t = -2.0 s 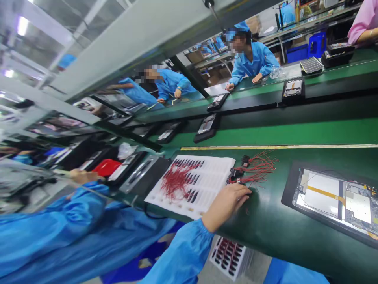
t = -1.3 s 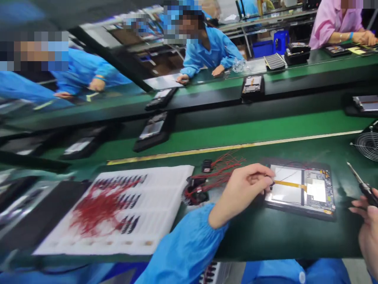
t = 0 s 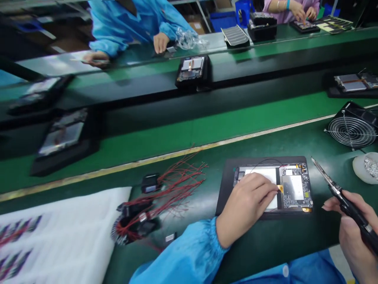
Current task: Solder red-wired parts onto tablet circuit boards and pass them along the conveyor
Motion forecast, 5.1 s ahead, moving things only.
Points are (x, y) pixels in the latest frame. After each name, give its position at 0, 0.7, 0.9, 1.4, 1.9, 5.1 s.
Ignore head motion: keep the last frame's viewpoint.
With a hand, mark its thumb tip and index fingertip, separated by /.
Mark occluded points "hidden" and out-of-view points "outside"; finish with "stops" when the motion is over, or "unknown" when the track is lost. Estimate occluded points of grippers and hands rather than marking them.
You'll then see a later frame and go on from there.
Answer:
black soldering iron: (346, 204) (313, 209) (313, 209) (324, 219) (335, 228) (355, 191)
open tablet on black tray: (270, 187) (270, 187) (270, 187) (270, 187) (270, 187) (263, 181)
left hand: (276, 191)/(278, 191) (281, 203)/(286, 204) (283, 201)/(286, 200) (277, 194)/(279, 201) (278, 194)/(279, 202) (256, 220)/(266, 208)
right hand: (340, 214)/(345, 193) (294, 199)/(295, 186) (295, 200)/(296, 186) unknown

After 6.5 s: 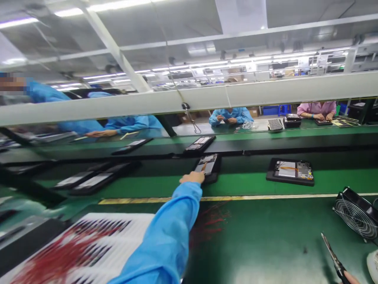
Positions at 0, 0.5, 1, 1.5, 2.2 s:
black soldering iron: hidden hidden (359, 265) (359, 277) outside
open tablet on black tray: (206, 166) (212, 168) (273, 249) (281, 253) (275, 249)
left hand: (214, 165)/(210, 166) (207, 170)/(205, 173) (259, 219)/(265, 210) outside (293, 281)/(297, 275)

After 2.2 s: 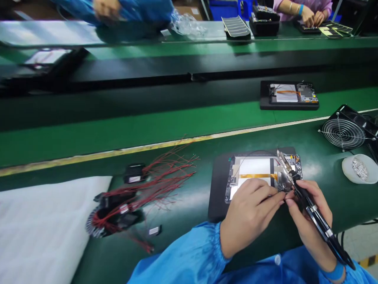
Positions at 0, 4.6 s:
black soldering iron: (311, 209) (327, 174)
left hand: (282, 200)/(286, 195) (231, 178)/(238, 172)
right hand: (291, 197)/(296, 184) (330, 188)/(335, 174)

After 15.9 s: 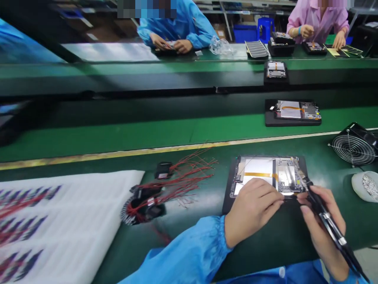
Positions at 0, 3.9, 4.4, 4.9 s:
left hand: (282, 200)/(283, 201) (270, 187)/(273, 194) stops

